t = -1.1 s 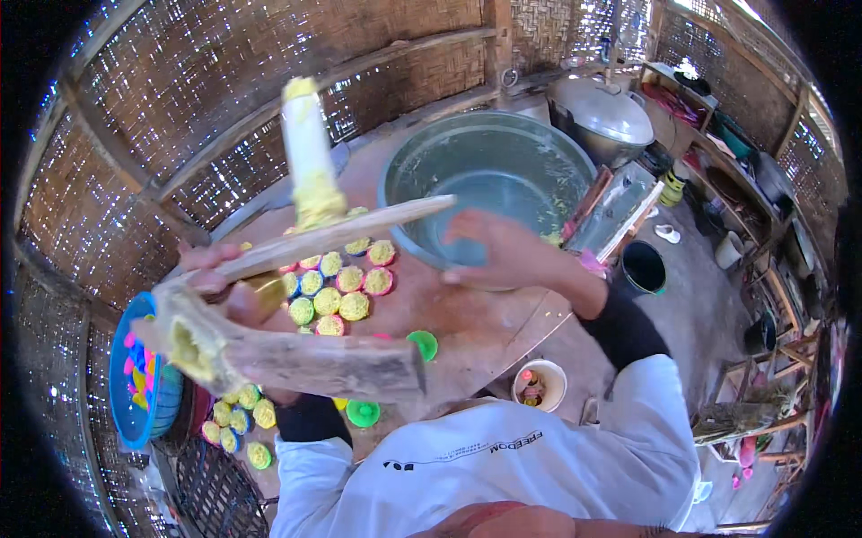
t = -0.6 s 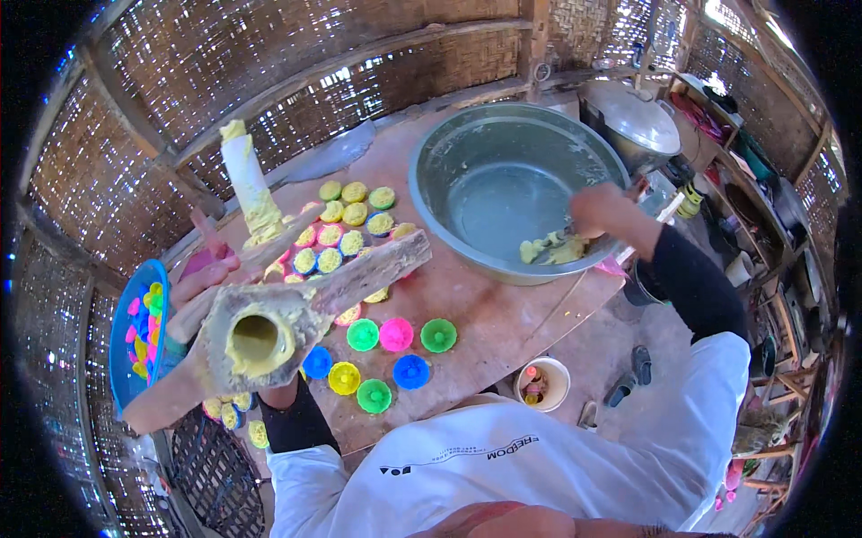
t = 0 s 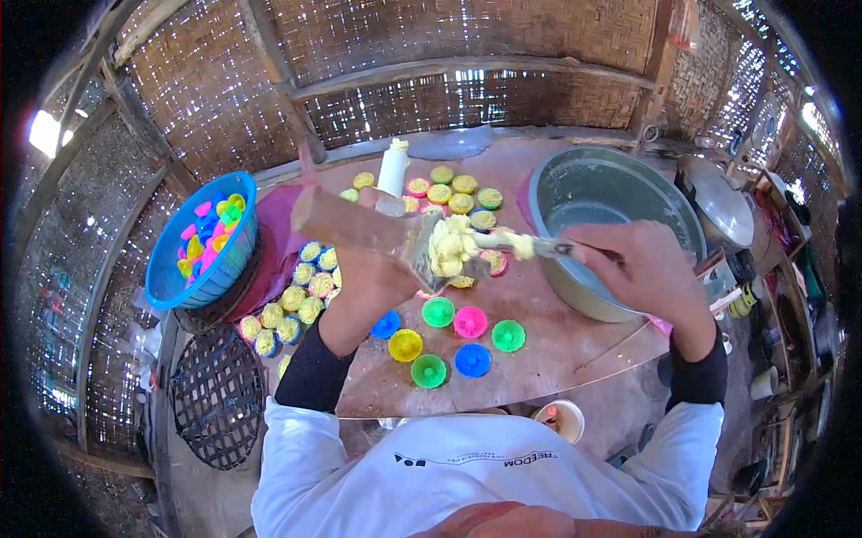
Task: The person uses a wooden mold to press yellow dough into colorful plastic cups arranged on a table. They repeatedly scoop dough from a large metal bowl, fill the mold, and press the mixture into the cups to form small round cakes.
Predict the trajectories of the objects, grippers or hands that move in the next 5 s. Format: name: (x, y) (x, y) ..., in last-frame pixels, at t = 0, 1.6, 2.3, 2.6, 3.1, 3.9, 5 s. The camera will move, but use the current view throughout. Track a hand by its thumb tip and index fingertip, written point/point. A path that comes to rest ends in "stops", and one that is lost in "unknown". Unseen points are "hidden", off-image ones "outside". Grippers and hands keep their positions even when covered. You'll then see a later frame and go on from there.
wooden press mold with brass cylinder: (431, 249) (389, 253) (333, 228) (228, 286) (229, 301) (204, 310) (266, 265)
wooden-handled white plunger: (392, 179) (331, 187) (304, 190) (319, 243) (344, 268) (337, 294) (373, 320)
dough-covered metal knife: (523, 245) (412, 281) (388, 304) (520, 239) (439, 226) (385, 266) (654, 264)
left hand: (440, 243)/(422, 215) (390, 226)/(370, 218) (340, 226)/(313, 210) (244, 266)/(231, 248) (252, 289)/(240, 261) (222, 309)/(219, 289) (268, 292)/(271, 269)
right hand: (584, 256)/(577, 238) (465, 300)/(446, 267) (470, 339)/(463, 319) (562, 290)/(552, 272) (536, 232)/(515, 208) (487, 228)/(446, 216) (675, 254)/(675, 254)

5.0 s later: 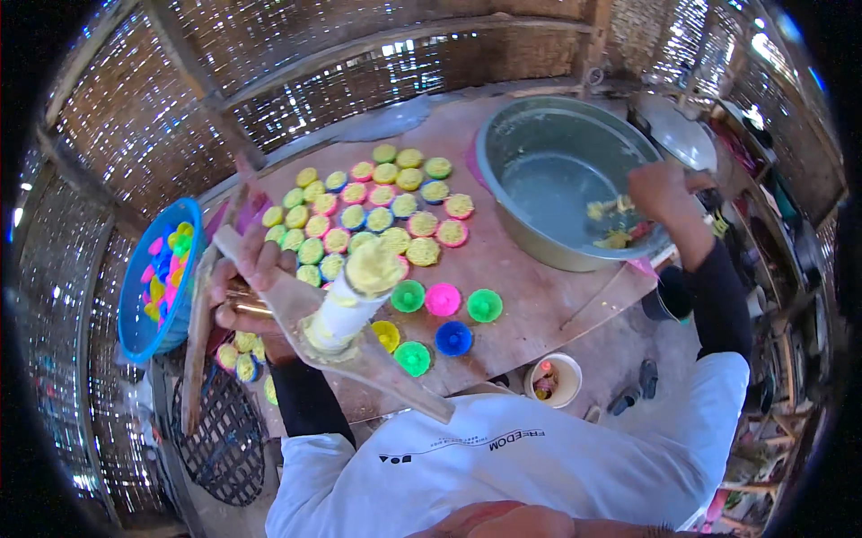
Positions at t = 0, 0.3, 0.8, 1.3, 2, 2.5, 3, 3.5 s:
wooden press mold with brass cylinder: (215, 296) (217, 286) (252, 271) (327, 345) (366, 332) (298, 297) (327, 310) (330, 311)
wooden-handled white plunger: (337, 325) (338, 315) (418, 325) (414, 309) (393, 299) (312, 260) (337, 280) (342, 280)
dough-covered metal knife: (622, 206) (615, 239) (615, 254) (615, 254) hidden hidden hidden hidden
left hand: (224, 324)/(222, 299) (227, 309)/(224, 284) (269, 270)/(273, 236) (356, 354)/(330, 325) (396, 342)/(373, 316) (173, 307)/(202, 224) (238, 293)/(248, 289) (252, 294)/(260, 296)
right hand: (643, 193)/(643, 193) (620, 223)/(622, 224) (456, 264)/(386, 313) (413, 358)/(413, 245) (409, 343)/(403, 306) (370, 233)/(383, 266) (379, 262)/(407, 291) (373, 263)/(420, 279)

